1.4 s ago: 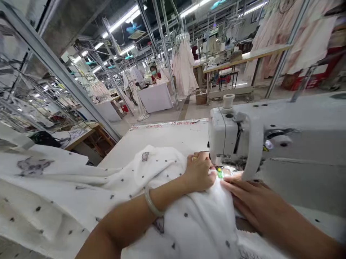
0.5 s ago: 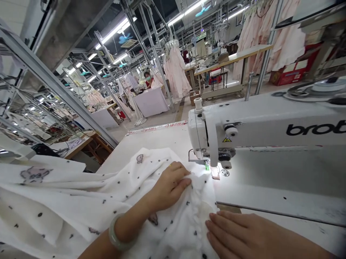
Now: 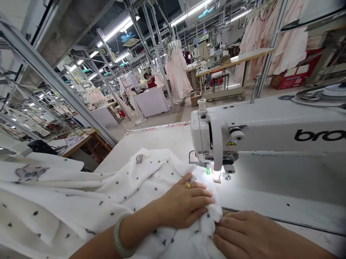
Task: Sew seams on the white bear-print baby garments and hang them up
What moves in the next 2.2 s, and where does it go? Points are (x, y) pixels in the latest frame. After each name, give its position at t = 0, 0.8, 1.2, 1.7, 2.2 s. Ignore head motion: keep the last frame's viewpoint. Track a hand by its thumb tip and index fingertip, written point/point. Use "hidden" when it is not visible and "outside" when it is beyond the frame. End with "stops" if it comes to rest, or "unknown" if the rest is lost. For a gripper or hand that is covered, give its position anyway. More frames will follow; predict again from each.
white bear-print fleece garment: (141, 189) (135, 193) (133, 189) stops
left hand: (206, 210)/(214, 205) (203, 213)/(208, 189) (201, 184)/(200, 185) (197, 187)/(206, 184) (203, 200)/(211, 198)
right hand: (222, 242)/(211, 243) (226, 222)/(210, 223) (222, 227)/(218, 231) (215, 197)/(203, 191) (222, 211)/(217, 222)

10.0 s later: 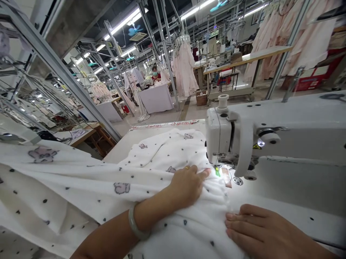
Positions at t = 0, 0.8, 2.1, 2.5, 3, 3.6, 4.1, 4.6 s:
white bear-print fleece garment: (141, 181) (137, 184) (145, 163) (142, 172) stops
left hand: (199, 181)/(209, 169) (192, 182)/(188, 186) (197, 167)/(209, 169) (209, 189)/(214, 191) (225, 200)/(214, 181) (210, 191)/(216, 191) (214, 193)/(219, 193) (213, 194)/(220, 193)
right hand: (244, 232)/(223, 235) (245, 216)/(224, 211) (230, 194)/(215, 192) (230, 187)/(225, 189) (235, 195)/(226, 199) (233, 201)/(227, 204) (236, 200)/(231, 209) (236, 196)/(235, 207)

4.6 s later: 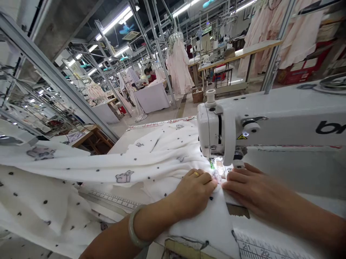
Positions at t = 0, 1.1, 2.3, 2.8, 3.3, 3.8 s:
left hand: (209, 186)/(215, 185) (207, 176)/(210, 175) (209, 186)/(211, 185) (209, 186)/(210, 188) (207, 182)/(209, 182) (212, 187)/(211, 190)
right hand: (229, 186)/(229, 196) (225, 181)/(212, 170) (224, 219)/(210, 205) (227, 217)/(212, 213) (228, 193)/(220, 196) (227, 192)/(222, 195)

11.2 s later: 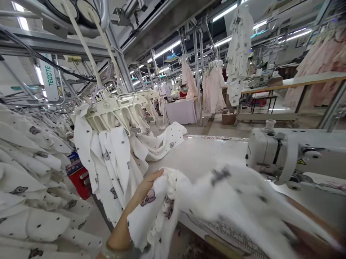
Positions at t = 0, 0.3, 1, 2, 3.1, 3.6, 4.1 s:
white bear-print fleece garment piece: hidden (184, 189) (198, 198) (205, 183) (206, 179) stops

